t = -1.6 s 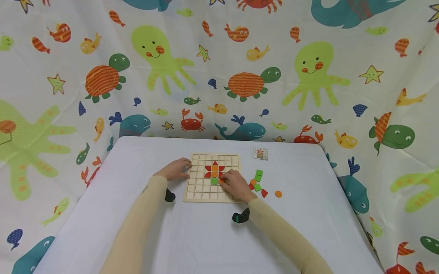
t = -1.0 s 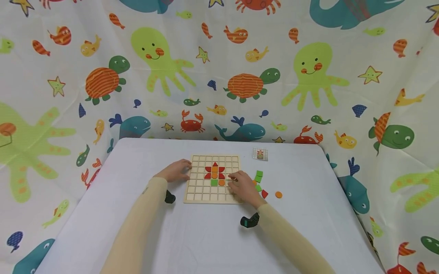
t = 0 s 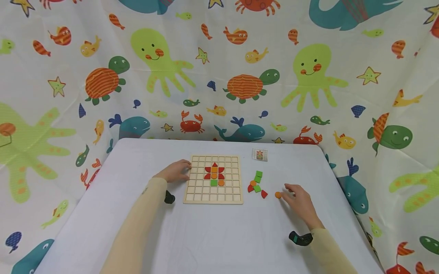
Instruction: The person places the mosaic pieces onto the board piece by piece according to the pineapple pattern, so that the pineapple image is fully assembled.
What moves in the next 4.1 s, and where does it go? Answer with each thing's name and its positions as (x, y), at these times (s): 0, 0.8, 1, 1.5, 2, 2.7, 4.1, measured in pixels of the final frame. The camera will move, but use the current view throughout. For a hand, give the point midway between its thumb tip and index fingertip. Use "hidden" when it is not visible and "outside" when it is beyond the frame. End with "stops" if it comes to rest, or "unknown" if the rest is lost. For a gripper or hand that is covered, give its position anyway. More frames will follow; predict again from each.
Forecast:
orange round mosaic piece: (278, 195) (278, 195) (278, 195) (276, 197) (276, 198) (257, 187) (207, 182)
right hand: (280, 191) (280, 200) (278, 200) (272, 199) (272, 199) (252, 188) (201, 184)

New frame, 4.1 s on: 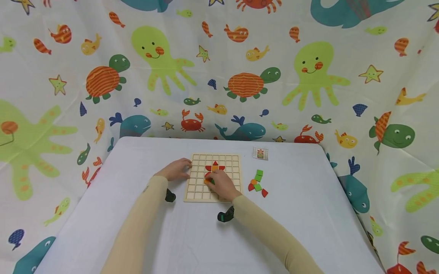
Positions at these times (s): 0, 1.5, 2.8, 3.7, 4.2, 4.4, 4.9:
right hand: (202, 182) (243, 175) (257, 186) (256, 188) stops

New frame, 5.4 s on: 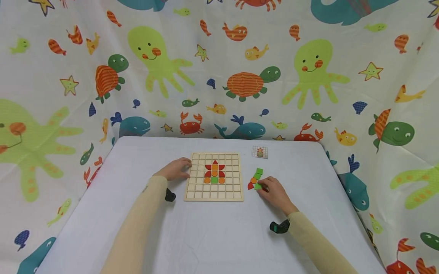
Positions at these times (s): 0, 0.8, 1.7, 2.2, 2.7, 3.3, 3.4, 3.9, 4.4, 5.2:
orange round mosaic piece: (254, 180) (254, 180) (253, 179) (252, 177) (232, 176) (215, 188) stops
right hand: (254, 189) (255, 185) (247, 180) (245, 178) (225, 178) (209, 189) (209, 189) (209, 190) (222, 183) (260, 187)

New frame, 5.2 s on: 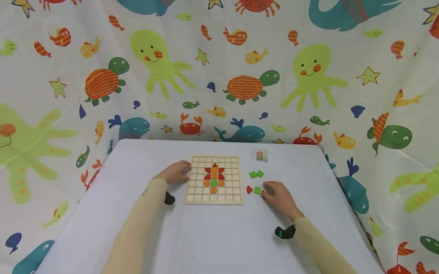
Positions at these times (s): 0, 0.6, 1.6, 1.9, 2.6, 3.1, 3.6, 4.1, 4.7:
green square mosaic piece: (257, 190) (257, 190) (257, 190) (256, 189) (235, 185) (223, 190) stops
right hand: (259, 189) (258, 195) (258, 193) (255, 190) (232, 187) (219, 191) (217, 191) (244, 173) (256, 174)

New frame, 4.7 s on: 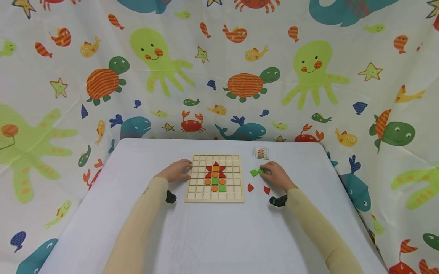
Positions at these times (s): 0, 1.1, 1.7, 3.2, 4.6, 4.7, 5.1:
green square mosaic piece: (261, 170) (261, 168) (222, 178) (207, 188) stops
right hand: (257, 172) (256, 168) (216, 178) (206, 184) (255, 173) (254, 173) (251, 174)

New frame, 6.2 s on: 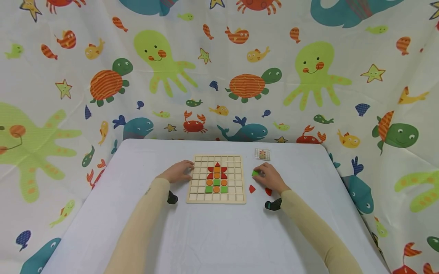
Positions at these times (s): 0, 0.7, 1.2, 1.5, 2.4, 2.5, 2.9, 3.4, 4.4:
green square mosaic piece: (255, 174) (253, 173) (230, 185) (217, 195) stops
right hand: (250, 175) (247, 173) (225, 186) (211, 198) (210, 199) (210, 198) (227, 185) (264, 177) (267, 191)

